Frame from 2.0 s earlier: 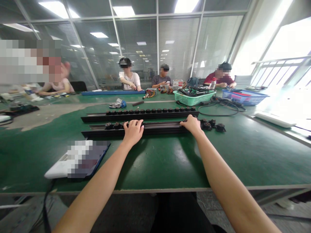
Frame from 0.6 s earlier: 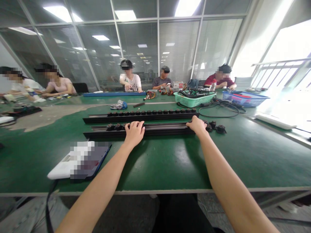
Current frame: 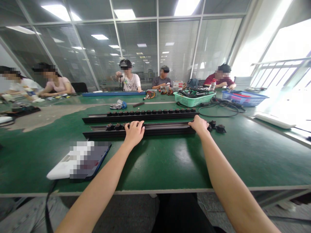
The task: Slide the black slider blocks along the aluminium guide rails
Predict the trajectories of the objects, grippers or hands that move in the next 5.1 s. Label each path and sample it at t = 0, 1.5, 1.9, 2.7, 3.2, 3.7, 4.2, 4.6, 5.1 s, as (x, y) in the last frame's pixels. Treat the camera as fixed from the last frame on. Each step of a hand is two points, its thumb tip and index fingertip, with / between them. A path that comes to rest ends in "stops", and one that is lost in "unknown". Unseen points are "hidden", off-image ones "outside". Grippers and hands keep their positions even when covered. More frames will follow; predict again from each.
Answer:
black slider block: (198, 123) (206, 127) (205, 133) stops
black slider block: hidden hidden hidden (142, 127) (141, 125) (143, 126) (145, 126) (147, 125) (150, 125)
left hand: (143, 127)/(145, 123) (143, 127)/(145, 123) (143, 127)/(144, 123) (138, 124)/(139, 125) (136, 125)/(137, 126) (134, 127)/(136, 126) stops
right hand: (190, 123)/(194, 121) (201, 126)/(207, 124) (202, 127)/(207, 124) (148, 135)/(146, 130) (140, 128)/(141, 125) (139, 127)/(141, 126) (142, 127)/(144, 126) (143, 127)/(145, 125) (145, 126)/(149, 125)

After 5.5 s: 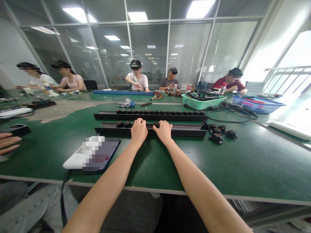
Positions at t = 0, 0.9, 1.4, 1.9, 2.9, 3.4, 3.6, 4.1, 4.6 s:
black slider block: (159, 124) (161, 124) (161, 125) (162, 124) (164, 124) stops
right hand: (155, 125)/(158, 125) (157, 125)/(160, 125) (157, 126)/(161, 126) (157, 125)/(160, 126) (159, 125)/(162, 125) (161, 125)/(164, 124) stops

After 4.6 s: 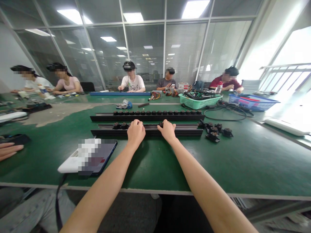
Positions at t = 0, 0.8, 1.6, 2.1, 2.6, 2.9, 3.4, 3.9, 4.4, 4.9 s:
black slider block: (163, 125) (165, 125) (165, 125) (166, 125) (167, 125) (167, 125) (167, 125) (169, 125) (171, 125) (173, 125)
right hand: (159, 126)/(162, 125) (160, 126)/(164, 126) (161, 126)/(164, 126) (161, 126)/(165, 126) (162, 126)/(166, 126) (163, 125)/(166, 126) (164, 125)/(167, 126) (165, 125)/(168, 125) (166, 125)/(169, 125) (169, 125)/(172, 125)

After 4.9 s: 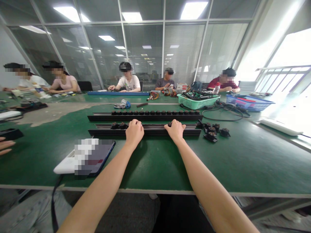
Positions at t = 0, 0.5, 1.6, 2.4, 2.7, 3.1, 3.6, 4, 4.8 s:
black slider block: (172, 125) (175, 125) (177, 125) (180, 124) (182, 125) (184, 124) (184, 124) (185, 124) (189, 124)
right hand: (168, 125)/(171, 125) (171, 125)/(175, 124) (172, 125)/(175, 125) (175, 125)/(179, 125) (177, 125)/(182, 125) (179, 125)/(184, 124) (179, 126)/(185, 124) (180, 126)/(185, 124) (182, 126)/(188, 124)

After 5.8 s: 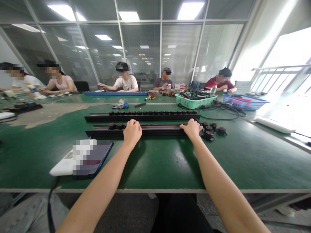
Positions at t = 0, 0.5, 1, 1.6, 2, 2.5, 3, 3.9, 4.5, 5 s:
black slider block: (190, 124) (190, 124) (190, 124) (189, 124) (190, 124) (191, 124) (194, 124) (199, 124) (202, 125) (216, 132)
right hand: (182, 125)/(189, 123) (182, 125)/(189, 123) (183, 125)/(188, 126) (184, 125)/(189, 126) (184, 125)/(189, 126) (186, 125)/(191, 126) (189, 125)/(195, 126) (194, 125)/(199, 126) (196, 125)/(201, 126) (207, 129)/(211, 126)

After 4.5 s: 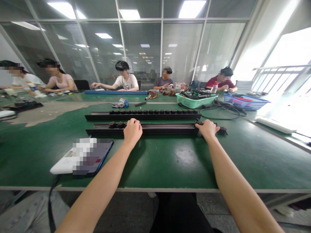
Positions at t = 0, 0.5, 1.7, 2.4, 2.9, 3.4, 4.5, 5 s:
black slider block: (203, 124) (217, 132) stops
left hand: (140, 125)/(141, 125) (140, 125)/(141, 125) (127, 123)/(127, 124) (127, 124)/(130, 124) stops
right hand: (197, 125)/(202, 125) (208, 128)/(212, 126) (134, 127)/(136, 123) (134, 125)/(136, 124) (135, 126)/(137, 124) (135, 126)/(138, 125) (137, 126)/(141, 125) (138, 126)/(141, 125)

